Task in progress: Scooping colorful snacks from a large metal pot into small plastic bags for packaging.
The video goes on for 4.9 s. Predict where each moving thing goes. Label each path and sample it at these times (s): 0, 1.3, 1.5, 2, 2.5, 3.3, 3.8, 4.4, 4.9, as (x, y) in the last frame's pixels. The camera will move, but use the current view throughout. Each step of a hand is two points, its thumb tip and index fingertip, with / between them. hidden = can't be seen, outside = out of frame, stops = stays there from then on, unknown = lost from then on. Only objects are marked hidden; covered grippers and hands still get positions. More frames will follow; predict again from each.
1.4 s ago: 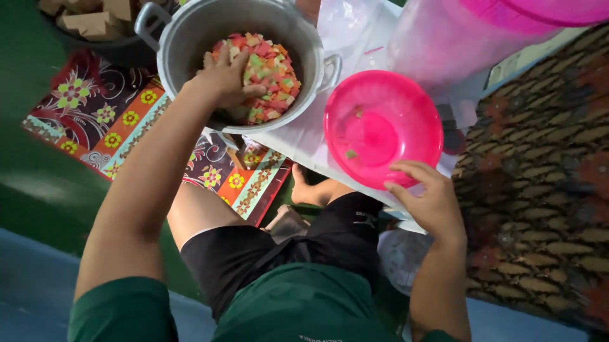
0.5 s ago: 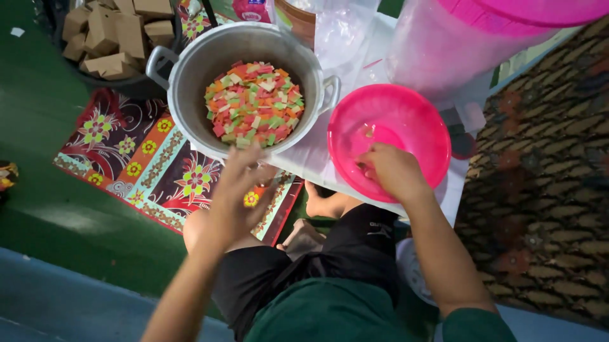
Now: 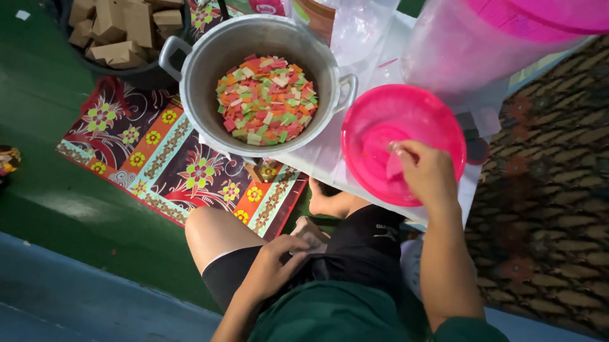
small clear plastic bag: (396, 161) (319, 229) (314, 236) (306, 236) (306, 232) (302, 234) stops
left hand: (305, 253)/(307, 247) (319, 244)/(318, 230) (302, 232)/(309, 228) (295, 227)/(298, 231) (291, 226)/(289, 223) (313, 246)/(306, 242) (301, 240)/(297, 243) (298, 240)/(298, 236) (293, 233)/(290, 227)
right hand: (402, 152)/(398, 145) (318, 228)/(314, 213) (320, 230)/(307, 217) (312, 232)/(315, 229) (319, 217)/(320, 212) (308, 236)/(307, 235) (311, 235)/(314, 237) (310, 229)/(311, 213) (315, 229)/(314, 220)

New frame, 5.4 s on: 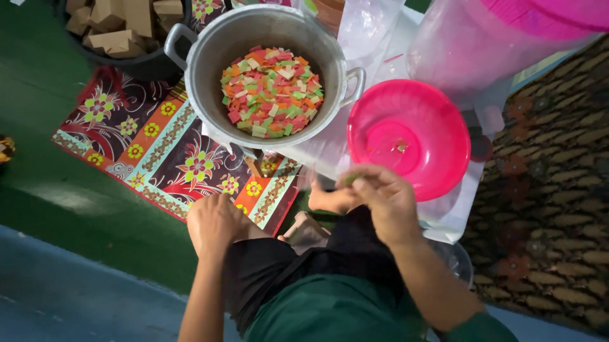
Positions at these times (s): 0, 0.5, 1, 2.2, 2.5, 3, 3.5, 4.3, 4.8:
small clear plastic bag: (316, 181) (285, 104) outside hidden hidden hidden hidden hidden hidden
small clear plastic bag: (392, 152) (392, 152) (392, 152) (389, 160) (391, 147) (300, 238) (305, 228) (301, 241) (300, 239)
left hand: (242, 207)/(229, 200) (227, 210)/(205, 200) (224, 208)/(203, 200) (230, 208)/(207, 198) (229, 210)/(207, 201) (300, 243)/(304, 233) (289, 224)/(288, 223) (304, 239)/(299, 238) (302, 238)/(299, 241)
right hand: (354, 178)/(351, 166) (297, 95)/(290, 90) outside (382, 168)/(387, 159) (393, 149)/(396, 144) (305, 232)/(307, 226) (320, 212)/(327, 199) (303, 237)/(303, 231) (305, 233)/(303, 229)

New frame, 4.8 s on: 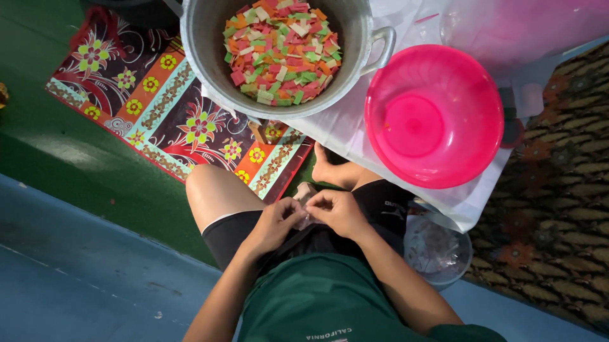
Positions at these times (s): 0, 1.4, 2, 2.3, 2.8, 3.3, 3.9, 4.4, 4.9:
small clear plastic bag: (304, 214) (300, 209) (302, 211) (301, 209) (309, 206) (351, 146) (311, 61) outside hidden
left hand: (306, 214)/(303, 217) (296, 209)/(294, 214) (296, 211)/(295, 205) (297, 212)/(296, 206) (294, 204)/(290, 192) (298, 215)/(295, 208) (295, 212)/(294, 201) stops
right hand: (309, 209)/(307, 204) (304, 208)/(312, 211) (303, 207)/(303, 197) (308, 203)/(308, 193) (325, 198)/(327, 189) (391, 147)/(391, 134) (343, 41)/(329, 36) outside outside

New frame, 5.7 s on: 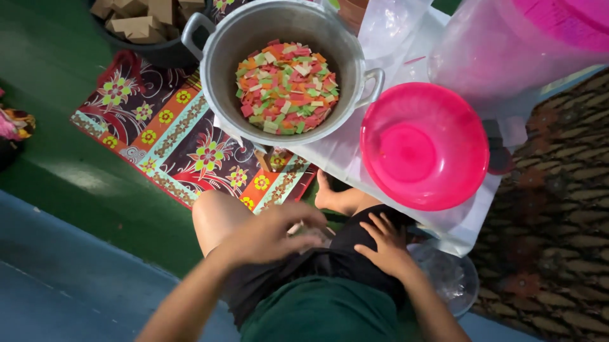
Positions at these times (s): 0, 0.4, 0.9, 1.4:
left hand: (324, 243)/(324, 222) (314, 128)/(303, 65) (298, 117)/(296, 77) (298, 86)/(291, 54)
right hand: (355, 246)/(360, 226) (360, 230)/(363, 223) (364, 227)/(363, 223) (365, 228)/(363, 223)

